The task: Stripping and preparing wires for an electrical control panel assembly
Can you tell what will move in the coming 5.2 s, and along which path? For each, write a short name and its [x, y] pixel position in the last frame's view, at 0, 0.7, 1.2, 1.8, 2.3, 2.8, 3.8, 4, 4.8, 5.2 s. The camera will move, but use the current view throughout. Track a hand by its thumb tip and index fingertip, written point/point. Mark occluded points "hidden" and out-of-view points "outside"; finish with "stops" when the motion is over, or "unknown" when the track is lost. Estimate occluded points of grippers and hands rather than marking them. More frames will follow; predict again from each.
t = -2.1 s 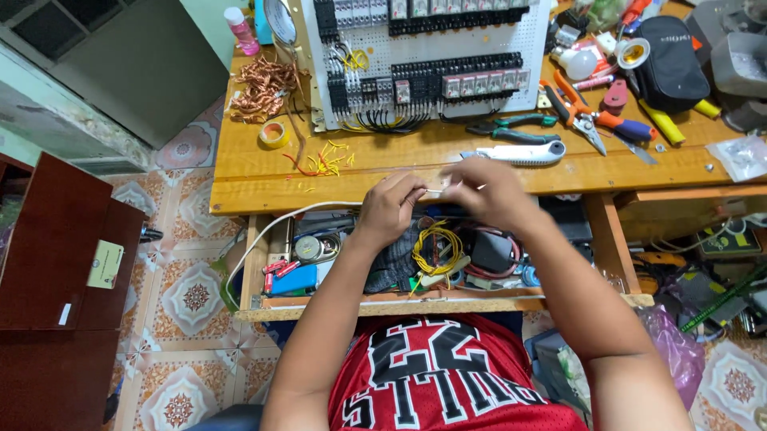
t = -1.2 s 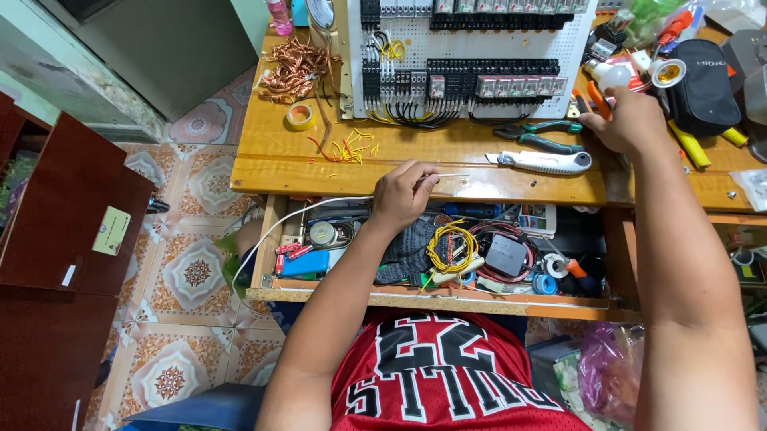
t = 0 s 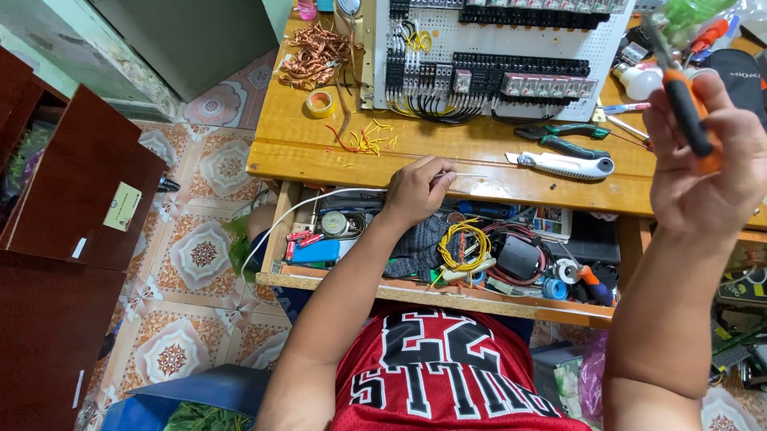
white cable: [336, 192] [337, 192] [338, 191] [364, 190] [391, 197] [403, 184] [407, 181] [407, 179] [414, 184] [414, 187]
orange and black cutting pliers: [683, 102] [572, 160] [488, 196] [503, 192] [525, 188] [534, 176] [535, 176] [530, 179] stops
left hand: [452, 176]/[452, 172] [443, 167]/[446, 166] [434, 157]/[438, 152] [473, 160]/[476, 152] [503, 167]/[501, 170] [529, 173]/[500, 177] [515, 158]/[525, 154] [514, 158]/[520, 157] stops
right hand: [716, 111]/[695, 86] [562, 155]/[564, 123] [470, 202]/[462, 194] [480, 210]/[476, 176] [501, 189]/[510, 163] [508, 193]/[502, 159] [510, 185]/[512, 161] [505, 190]/[506, 168] [507, 189]/[515, 162] [510, 187]/[517, 167]

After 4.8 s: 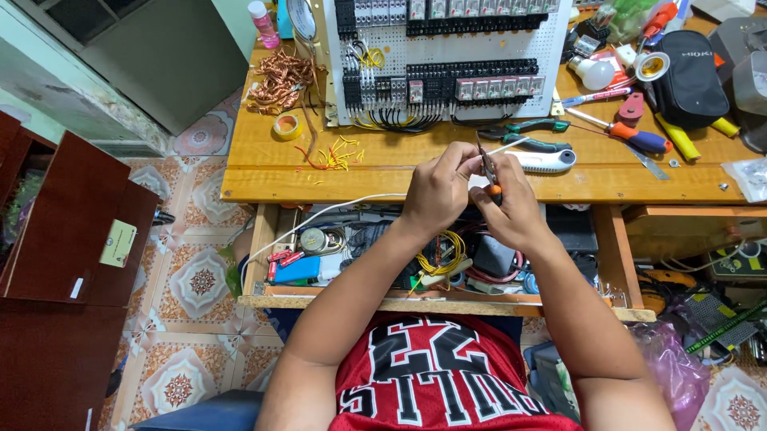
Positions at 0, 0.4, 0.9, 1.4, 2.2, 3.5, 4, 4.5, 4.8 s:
left hand: [480, 159]/[478, 161] [478, 160]/[478, 162] [493, 180]/[473, 168] [486, 177]/[466, 178] [483, 164]/[482, 165] [478, 171]/[470, 173] [479, 170]/[467, 175] [479, 158]/[486, 157] [471, 170]/[479, 163]

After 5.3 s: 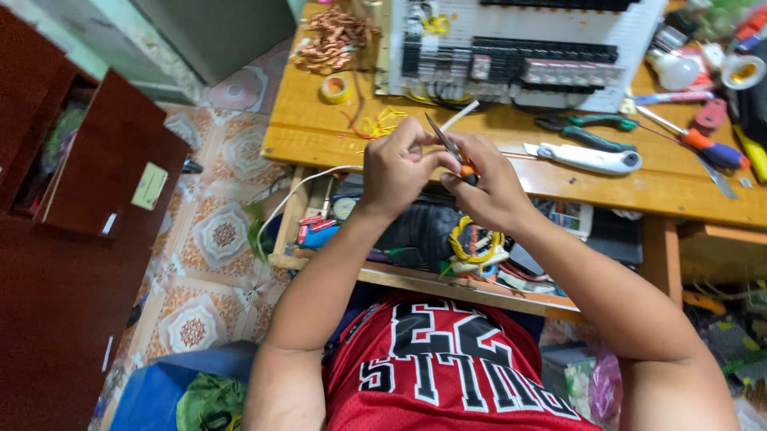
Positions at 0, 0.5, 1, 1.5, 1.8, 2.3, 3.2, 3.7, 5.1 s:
white cable: [342, 168] [253, 178] [266, 183] [283, 190] [362, 154] [381, 163] [386, 164] [389, 160] [396, 159]
orange and black cutting pliers: [461, 165] [329, 103] [338, 100] [647, 110] [723, 128] [692, 136] [691, 138] [689, 155] [689, 155]
left hand: [463, 158]/[433, 145] [323, 100]/[288, 125] [259, 90]/[268, 111] [363, 109]/[374, 101] [482, 133]/[488, 124] [499, 158]/[510, 151] [496, 177]/[512, 159] [511, 179]/[518, 173] [496, 167]/[491, 168]
right hand: [442, 176]/[437, 134] [331, 129]/[322, 109] [336, 124]/[325, 112] [621, 124]/[616, 105] [693, 139]/[701, 126] [659, 151]/[703, 125] [670, 135]/[695, 130] [523, 169]/[527, 168] [558, 152]/[568, 154]

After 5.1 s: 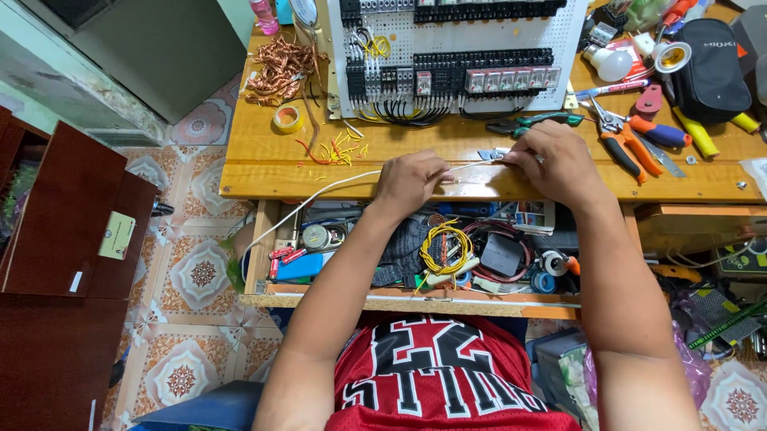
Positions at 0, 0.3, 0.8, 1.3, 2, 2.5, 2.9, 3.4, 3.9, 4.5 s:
white cable: [354, 178] [354, 177] [357, 179] [361, 181] [373, 183] [366, 182] [363, 184] [372, 183] stops
left hand: [452, 174]/[447, 176] [449, 167]/[451, 165] [453, 178]/[457, 170] [448, 177]/[454, 177] [494, 173]/[495, 169] [487, 175]/[485, 170] [479, 176]/[479, 172] [480, 177]/[487, 180] [488, 176]/[505, 175] [481, 186]/[498, 189]
right hand: [506, 153]/[516, 153] [511, 154]/[520, 156] [519, 155]/[527, 156] [524, 157]/[536, 156] [544, 164]/[548, 159] [533, 165]/[532, 162] [531, 175]/[527, 173] [539, 180]/[540, 176] [542, 186]/[544, 183] [531, 198]/[542, 193]

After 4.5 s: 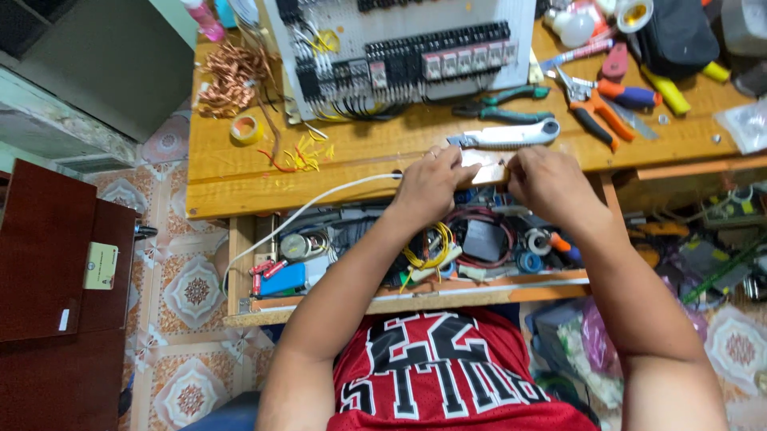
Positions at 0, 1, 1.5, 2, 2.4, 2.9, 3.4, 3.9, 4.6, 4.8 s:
left hand: [455, 174]/[474, 175] [455, 173]/[458, 176] [454, 178]/[458, 183] [453, 178]/[457, 184] [455, 177]/[458, 183] [456, 174]/[458, 180] [460, 165]/[460, 169] [469, 150]/[465, 155] [488, 149]/[489, 154] [485, 159]/[487, 161]
right hand: [509, 180]/[519, 173] [495, 160]/[503, 157] [508, 154]/[516, 149] [507, 152]/[505, 150] [511, 167]/[513, 157] [509, 161]/[520, 165] [517, 169]/[510, 163] [503, 165]/[509, 158] [494, 161]/[507, 156] [492, 152]/[505, 154]

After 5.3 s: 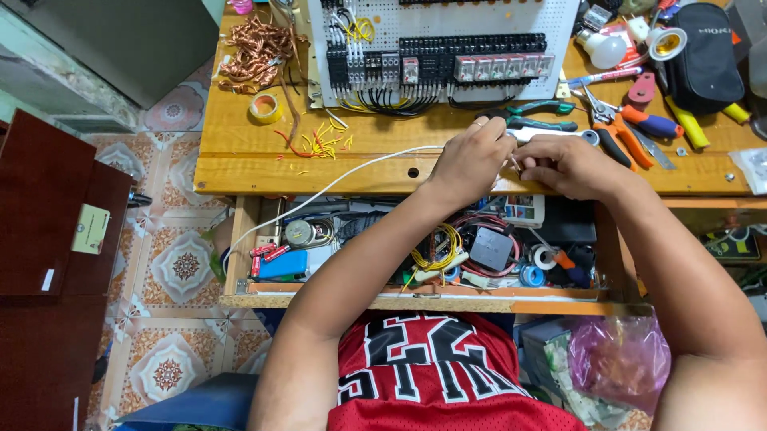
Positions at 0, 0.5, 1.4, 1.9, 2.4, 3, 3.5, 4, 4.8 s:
white cable: [357, 166] [358, 165] [363, 185] [355, 186] [357, 178] [358, 174] [332, 174] [337, 179] [337, 181]
white utility knife: [549, 134] [549, 134] [549, 134] [549, 134] [537, 138] [534, 137] [512, 141] [462, 162] [468, 171]
left hand: [504, 153]/[501, 156] [502, 156]/[498, 157] [460, 177]/[462, 182] [429, 171]/[426, 174] [402, 169]/[400, 169] [342, 170]/[353, 172] [257, 174]/[260, 176] [218, 181]/[203, 182] [196, 153]/[190, 152]
right hand: [518, 172]/[520, 169] [523, 171]/[522, 162] [525, 171]/[519, 167] [523, 172]/[517, 168] [541, 154]/[550, 136] [545, 151]/[550, 121] [515, 152]/[510, 110] [464, 171]/[454, 145] [470, 182]/[458, 145]

